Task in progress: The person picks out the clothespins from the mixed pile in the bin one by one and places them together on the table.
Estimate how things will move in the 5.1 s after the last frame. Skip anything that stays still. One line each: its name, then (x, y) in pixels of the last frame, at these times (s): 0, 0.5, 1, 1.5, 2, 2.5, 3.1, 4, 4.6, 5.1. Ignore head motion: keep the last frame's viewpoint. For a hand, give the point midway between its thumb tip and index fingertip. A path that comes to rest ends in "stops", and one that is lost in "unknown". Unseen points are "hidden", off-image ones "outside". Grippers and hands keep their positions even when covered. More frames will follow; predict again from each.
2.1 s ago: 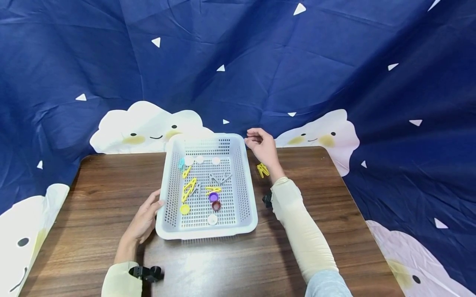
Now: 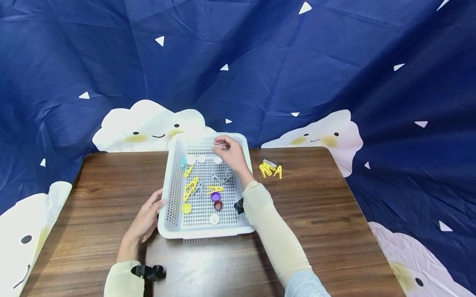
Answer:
blue clothespin: (184, 163) (184, 163) (184, 163) (184, 163) (184, 163) (184, 163) (182, 162) (182, 160) (190, 155) (192, 152)
right hand: (219, 144) (212, 150) (204, 157) (199, 160) (193, 161) (190, 162) (188, 164) (188, 160) (196, 156) (198, 153)

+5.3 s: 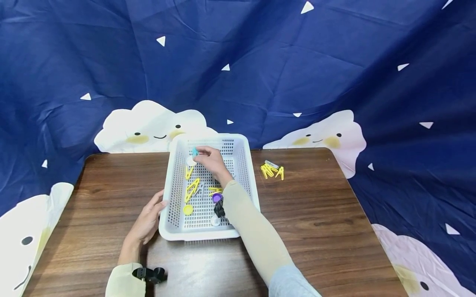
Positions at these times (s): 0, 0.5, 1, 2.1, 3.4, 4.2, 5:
blue clothespin: (195, 152) (202, 149) (210, 145) (231, 138) (256, 136) (268, 147) (276, 156)
right hand: (200, 153) (208, 150) (215, 147) (237, 140) (261, 137) (274, 148) (281, 157)

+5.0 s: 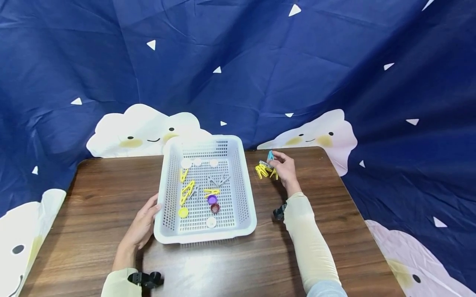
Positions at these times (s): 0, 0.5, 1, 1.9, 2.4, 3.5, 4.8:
blue clothespin: (270, 156) (275, 161) (280, 164) (282, 168) (281, 169) hidden hidden
right hand: (275, 157) (280, 161) (285, 164) (286, 168) (286, 169) (288, 162) (272, 148)

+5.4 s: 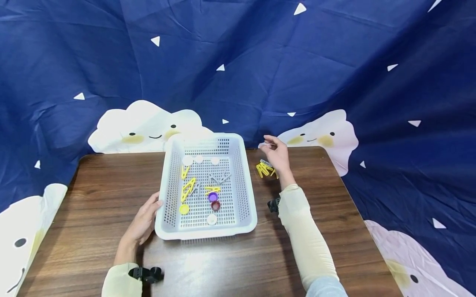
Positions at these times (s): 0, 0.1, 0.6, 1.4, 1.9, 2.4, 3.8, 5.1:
right hand: (268, 141) (266, 140) (255, 134) (238, 135) (228, 140) (219, 147) (197, 168) (190, 172)

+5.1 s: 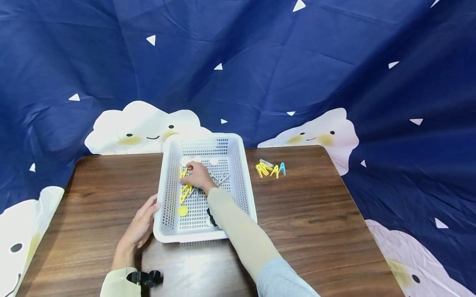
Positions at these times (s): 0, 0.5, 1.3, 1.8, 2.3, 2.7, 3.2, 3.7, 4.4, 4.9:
yellow clothespin: (183, 172) (183, 172) (183, 171) (188, 165) (192, 160) (197, 155) (203, 151) (208, 148) (218, 143) (226, 140)
right hand: (188, 173) (189, 172) (190, 170) (195, 165) (198, 160) (203, 155) (209, 150) (215, 148) (224, 143) (232, 140)

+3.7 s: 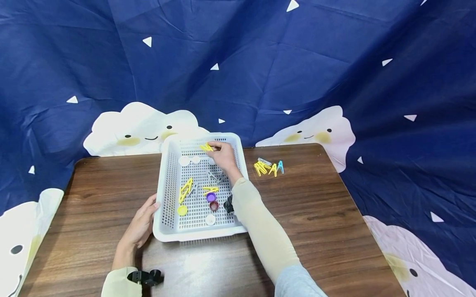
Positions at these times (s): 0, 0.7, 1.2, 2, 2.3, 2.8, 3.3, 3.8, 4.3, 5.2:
yellow clothespin: (206, 148) (215, 143) (223, 139) (231, 135) (237, 133) (245, 135) (252, 142) (259, 149) (264, 155) (269, 163)
right hand: (213, 147) (222, 142) (230, 140) (239, 135) (244, 134) (252, 136) (258, 142) (265, 149) (271, 156) (276, 164)

